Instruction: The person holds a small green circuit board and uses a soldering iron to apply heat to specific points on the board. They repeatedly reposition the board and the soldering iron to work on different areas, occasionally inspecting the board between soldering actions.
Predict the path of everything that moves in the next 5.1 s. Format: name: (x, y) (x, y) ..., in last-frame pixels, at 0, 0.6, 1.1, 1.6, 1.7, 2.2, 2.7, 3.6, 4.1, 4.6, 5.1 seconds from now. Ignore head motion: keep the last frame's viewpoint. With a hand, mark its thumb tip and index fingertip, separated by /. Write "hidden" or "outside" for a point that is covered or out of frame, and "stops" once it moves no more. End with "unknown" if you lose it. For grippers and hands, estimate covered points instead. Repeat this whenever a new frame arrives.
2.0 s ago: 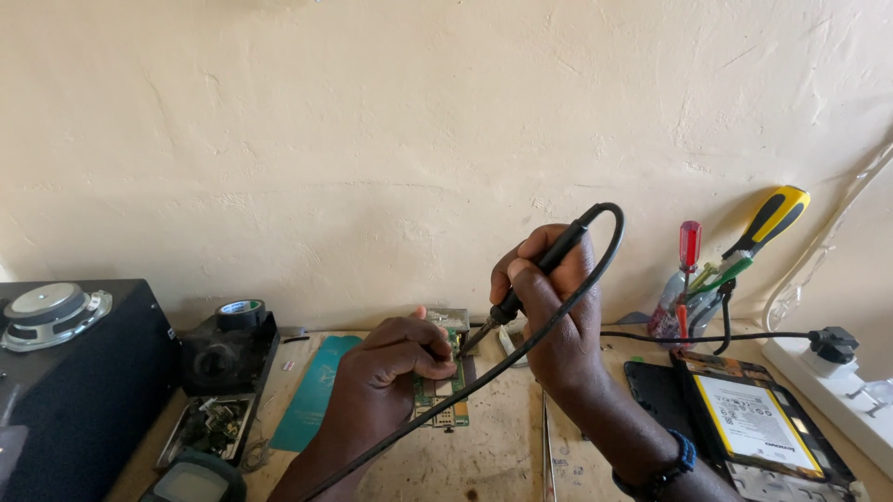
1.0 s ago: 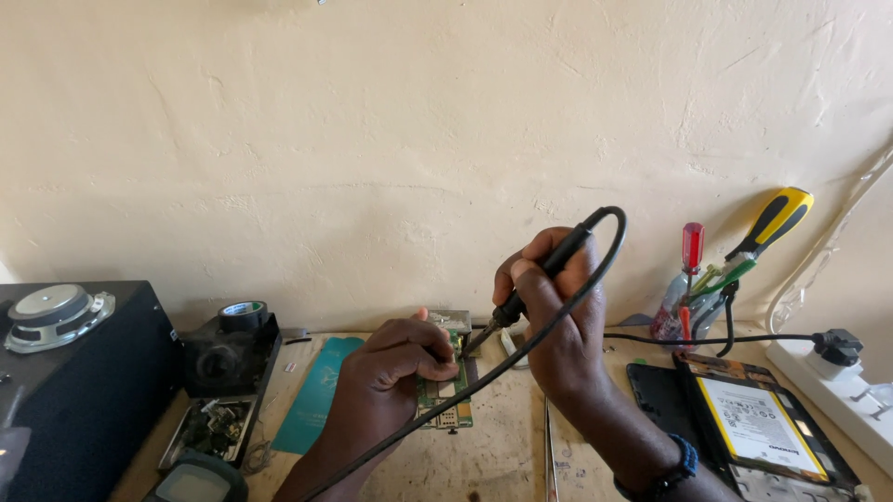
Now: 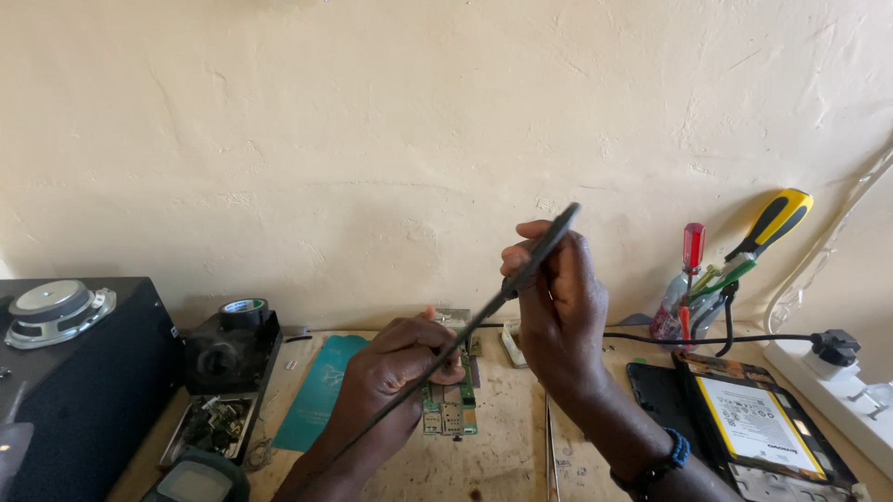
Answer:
small green circuit board: (449, 389) (448, 417) (426, 389) (432, 384) (425, 380) (428, 367) (417, 364) (427, 372) (428, 361) (430, 322) (414, 323)
black corded soldering iron: (530, 269) (294, 302) (185, 372) (187, 397) stops
left hand: (463, 368)/(459, 379) (461, 370)/(456, 384) (425, 407)/(438, 387) (429, 368)/(429, 373) (428, 368)/(426, 374) (412, 366)/(428, 365) (424, 346)/(427, 349) (433, 357)/(437, 365) (424, 353)/(437, 350) (436, 353)/(441, 332) (431, 350)/(436, 327)
right hand: (517, 257)/(522, 239) (234, 339)/(233, 322) (124, 401)/(127, 390) (407, 305)/(391, 296) (475, 323)/(453, 319) (456, 404)/(446, 406) (451, 371)/(439, 383) (454, 372)/(446, 386) (461, 371)/(459, 380) (468, 359)/(454, 368) (475, 351)/(460, 360)

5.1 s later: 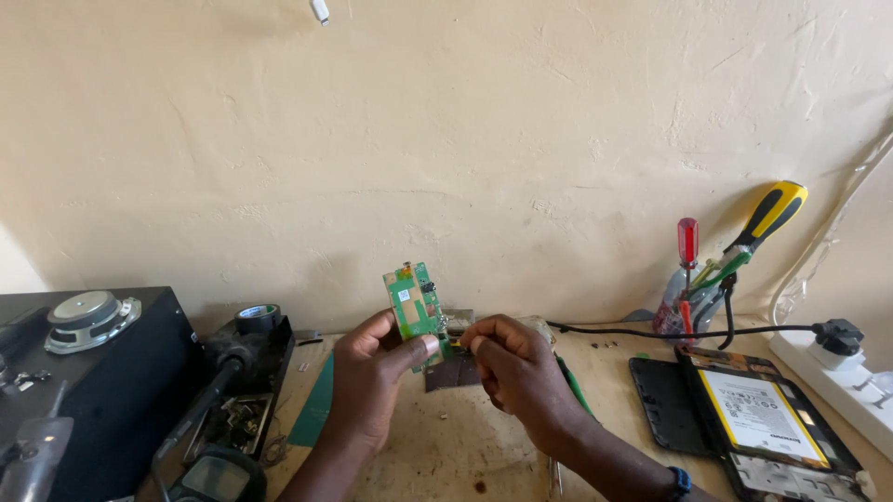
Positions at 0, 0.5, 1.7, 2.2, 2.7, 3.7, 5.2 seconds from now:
small green circuit board: (416, 315) (423, 316) (431, 324) (432, 329) (449, 347) (426, 349) (423, 344)
left hand: (433, 340)/(438, 319) (434, 342)/(442, 334) (437, 352)/(434, 363) (437, 357)/(434, 366) (441, 356)/(468, 335) (384, 311)/(440, 330) (378, 300)/(433, 326)
right hand: (475, 341)/(461, 349) (473, 341)/(459, 347) (473, 350)/(460, 349) (473, 352)/(463, 351) (500, 309)/(502, 347) (489, 332)/(489, 346) (484, 329)/(487, 345)

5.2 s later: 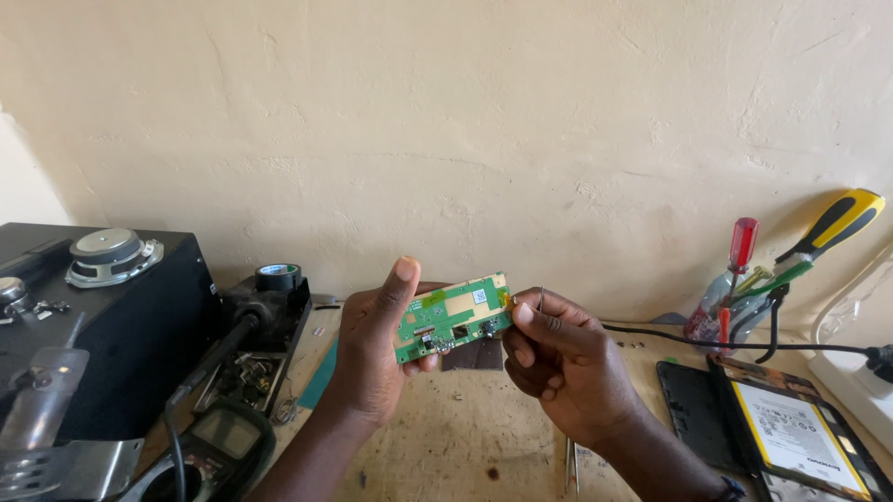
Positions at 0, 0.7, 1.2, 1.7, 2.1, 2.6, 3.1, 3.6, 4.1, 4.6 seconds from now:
small green circuit board: (452, 318) (451, 318) (449, 320) (450, 322) (450, 323) (451, 319) (483, 289) (453, 297) (448, 301) (458, 317)
short thin metal wire: hidden hidden hidden hidden hidden hidden (560, 281) (527, 295) (493, 310) (498, 317)
left hand: (411, 264)/(463, 300) (406, 262)/(462, 297) (407, 263)/(466, 295) (407, 273)/(466, 299) (408, 272)/(466, 298) (413, 266)/(469, 291) (482, 351)/(478, 259) (454, 297)/(460, 294) (450, 293)/(443, 316) (471, 307)/(465, 322)
right hand: (518, 309)/(520, 327) (518, 312)/(521, 327) (517, 315)/(517, 334) (518, 320)/(514, 333) (517, 321)/(514, 334) (517, 312)/(517, 329) (538, 288)/(546, 312) (506, 297)/(493, 339) (507, 317)/(488, 301) (499, 324)/(489, 321)

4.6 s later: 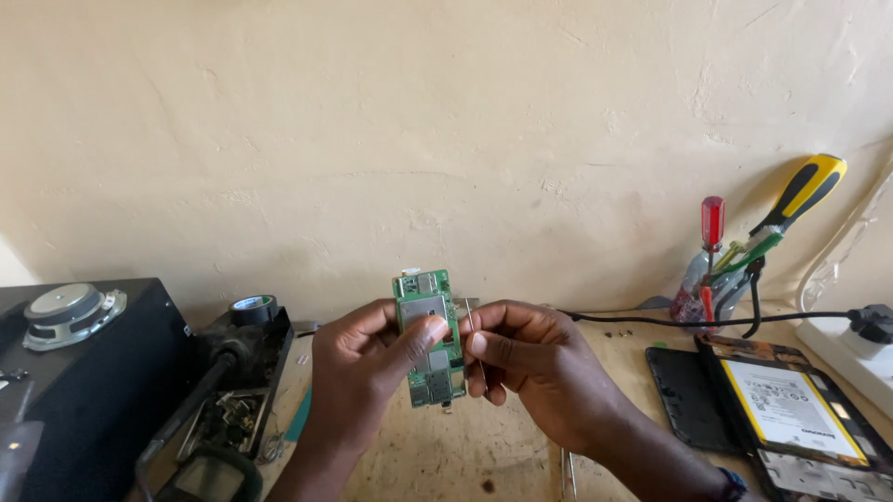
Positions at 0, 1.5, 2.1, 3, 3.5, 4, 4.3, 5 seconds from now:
short thin metal wire: (472, 330) (485, 314) (503, 294) (512, 278) (456, 330) stops
left hand: (440, 325)/(437, 340) (429, 314)/(423, 297) (437, 320)/(439, 327) (438, 320)/(439, 323) (440, 324)/(445, 322) (444, 324)/(448, 319) (450, 327)/(455, 320) (452, 329)/(456, 322)
right hand: (472, 338)/(463, 335) (488, 315)/(473, 303) (502, 307)/(496, 305) (510, 299)/(497, 287) (472, 346)/(462, 338) (473, 338)/(463, 327) stops

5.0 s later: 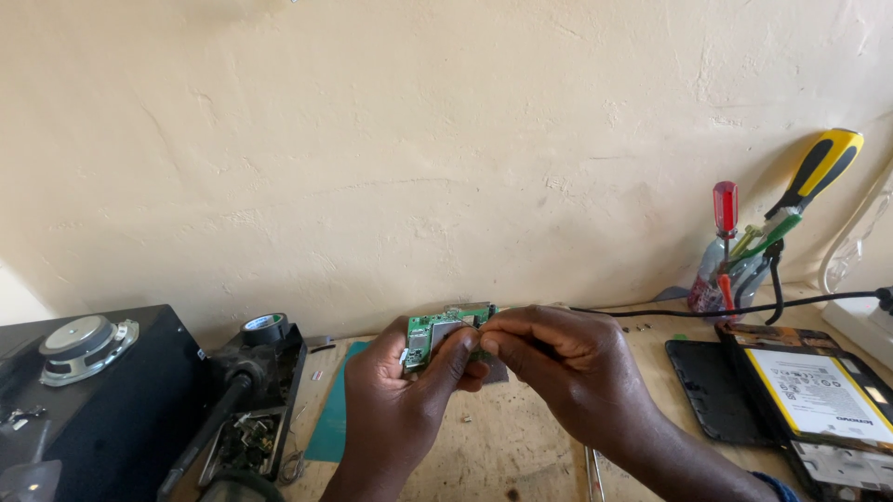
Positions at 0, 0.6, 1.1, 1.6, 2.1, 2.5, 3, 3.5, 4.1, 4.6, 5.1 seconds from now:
small green circuit board: (449, 335) (453, 330) (465, 326) (461, 323) (472, 327) (472, 329) (474, 339) (471, 339) (468, 343) (475, 337) (472, 337)
black corded soldering iron: (226, 407) (226, 407) (226, 407) (226, 407) (226, 407) (226, 407) (226, 407) (226, 407) (204, 421) (447, 145) (541, 234)
short thin metal wire: (477, 335) (475, 332) (473, 336) hidden hidden hidden hidden (476, 396) hidden hidden (477, 391)
left hand: (466, 337)/(470, 328) (464, 339)/(466, 333) (460, 344)/(461, 325) (429, 361)/(450, 319) (443, 348)/(456, 325) (446, 352)/(459, 331) (445, 360)/(461, 342) (428, 368)/(459, 346) (443, 351)/(457, 347) (436, 365)/(462, 347) (434, 362)/(461, 335)
right hand: (489, 342)/(480, 338) (490, 341)/(478, 337) (481, 345)/(479, 358) (476, 357)/(466, 368) (477, 363)/(471, 377) (478, 366)/(474, 377) (478, 375)/(480, 375) (502, 288)/(487, 285) (212, 455)/(184, 453) (394, 129)/(379, 143) (522, 231)/(536, 219)

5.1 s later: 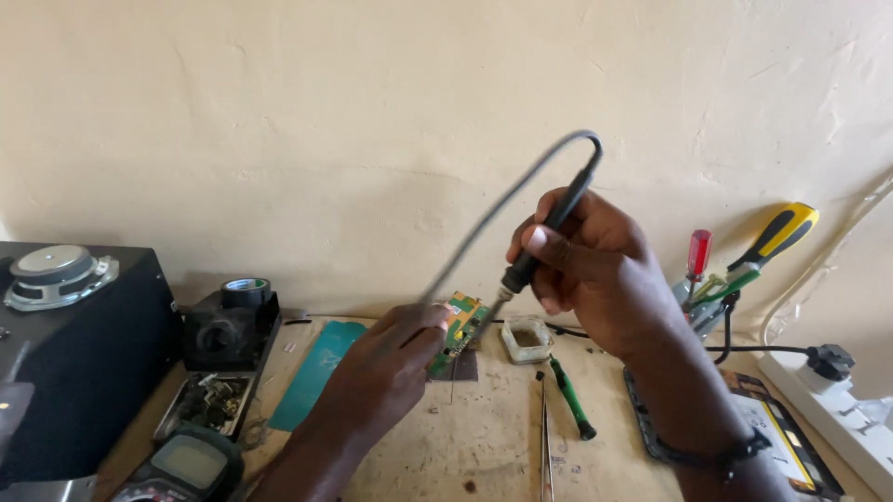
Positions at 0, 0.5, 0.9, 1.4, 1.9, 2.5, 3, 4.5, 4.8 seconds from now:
black corded soldering iron: (539, 247) (550, 267) (546, 263) (550, 263) (544, 273) (568, 243) (560, 287) (545, 284) (542, 287)
left hand: (416, 350)/(447, 329) (422, 351)/(455, 336) (423, 355)/(455, 336) (441, 330)/(458, 319) (416, 349)/(446, 342) (416, 355)/(448, 339) (416, 358)/(447, 345) (410, 351)/(447, 332) (420, 348)/(447, 334)
right hand: (531, 239)/(544, 231) (541, 237)/(560, 241) (539, 238)/(553, 238) (528, 254)/(554, 249) (533, 287)/(540, 255) (558, 239)/(578, 226) (551, 276)/(555, 273) (538, 267)/(541, 257) (535, 267)/(537, 259)

